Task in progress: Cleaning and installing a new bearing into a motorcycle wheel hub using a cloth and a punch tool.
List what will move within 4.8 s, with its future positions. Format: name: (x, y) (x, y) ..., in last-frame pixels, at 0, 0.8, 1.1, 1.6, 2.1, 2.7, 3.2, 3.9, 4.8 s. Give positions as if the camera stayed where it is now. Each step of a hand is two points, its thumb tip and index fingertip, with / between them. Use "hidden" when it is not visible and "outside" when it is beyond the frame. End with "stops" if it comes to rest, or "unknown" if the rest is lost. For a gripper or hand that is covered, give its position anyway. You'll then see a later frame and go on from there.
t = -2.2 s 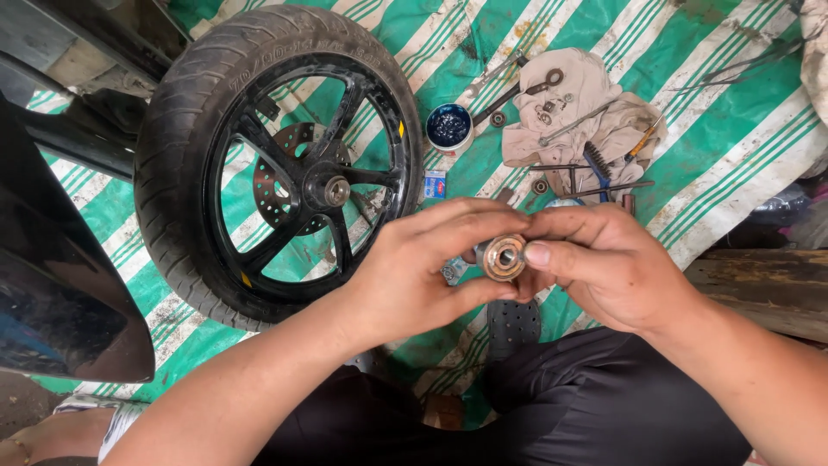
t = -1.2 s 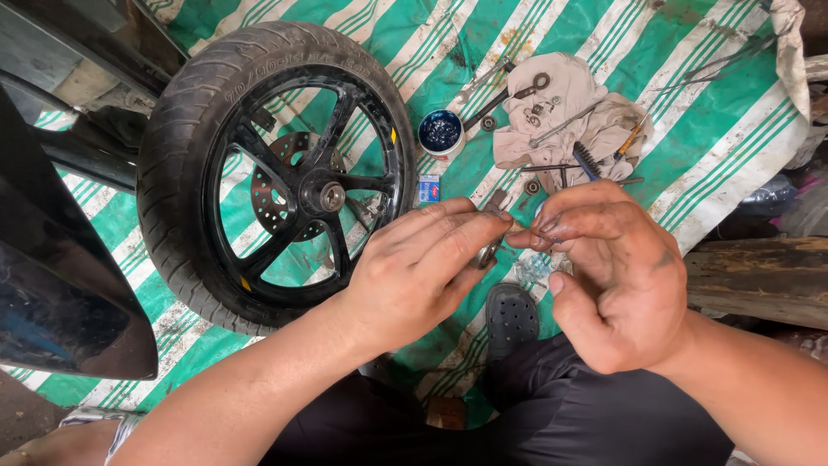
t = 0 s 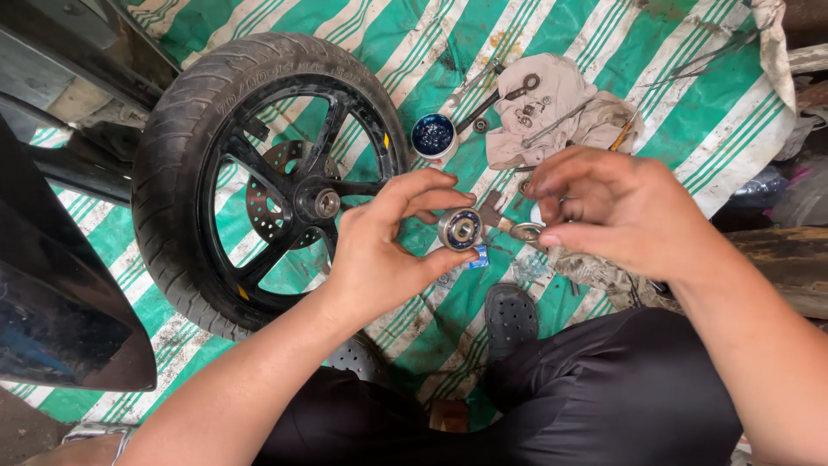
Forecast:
round metal ball bearing: (461, 229) (426, 208) (423, 210) (374, 228) (357, 227) (352, 214) (451, 221) hidden (328, 200)
left hand: (470, 258)/(446, 181) (437, 239)/(416, 165) (434, 244)/(412, 169) (388, 256)/(362, 199) (374, 255)/(343, 204) (367, 244)/(337, 182) (458, 251)/(434, 162) (405, 247)/(421, 190) (285, 209)/(282, 178)
right hand: (549, 250)/(541, 205) (580, 220)/(567, 190) (642, 180)/(640, 157) (584, 201)/(587, 199) (499, 160)/(489, 140) (499, 171)/(491, 150) (505, 224)/(474, 189) (411, 254)/(419, 203) (333, 212)/(340, 188)

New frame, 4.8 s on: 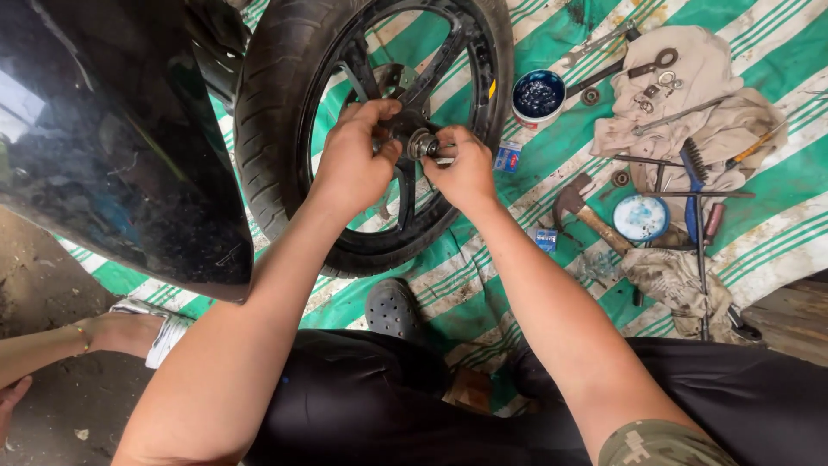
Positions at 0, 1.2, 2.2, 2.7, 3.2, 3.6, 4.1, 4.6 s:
round metal ball bearing: (424, 145) (463, 167) (499, 179) (498, 173) (506, 185) (498, 178) (489, 164) (447, 156)
left hand: (393, 145)/(398, 109) (459, 196)/(463, 134) (520, 200)/(524, 158) (523, 192)/(528, 156) (531, 205)/(533, 167) (529, 202)/(525, 156) (518, 195)/(515, 141) (434, 195)/(432, 154)
right hand: (426, 159)/(440, 135) (490, 168)/(456, 149) (521, 168)/(493, 151) (517, 174)/(488, 155) (528, 167)/(491, 157) (522, 170)/(491, 154) (507, 160)/(481, 143) (437, 169)/(446, 140)

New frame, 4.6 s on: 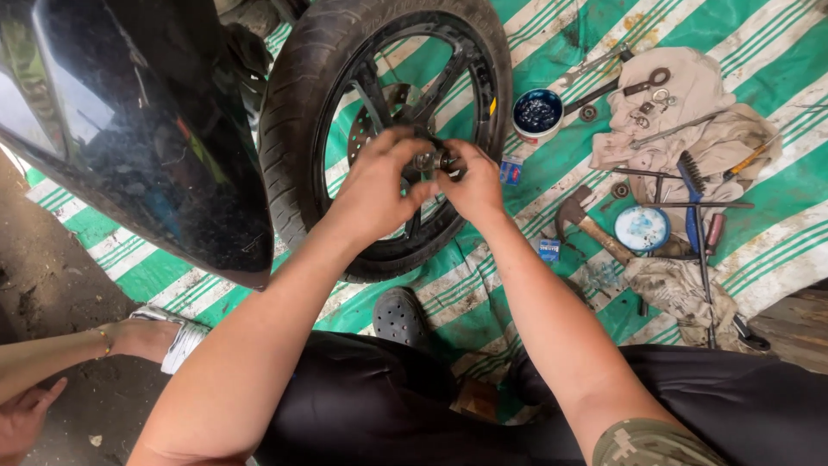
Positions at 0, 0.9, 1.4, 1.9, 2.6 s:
round metal ball bearing: (446, 160) (431, 158) stops
left hand: (434, 192)/(431, 154) (414, 182)/(406, 151) (415, 181)/(408, 151) (417, 180)/(408, 151) (422, 177)/(414, 149)

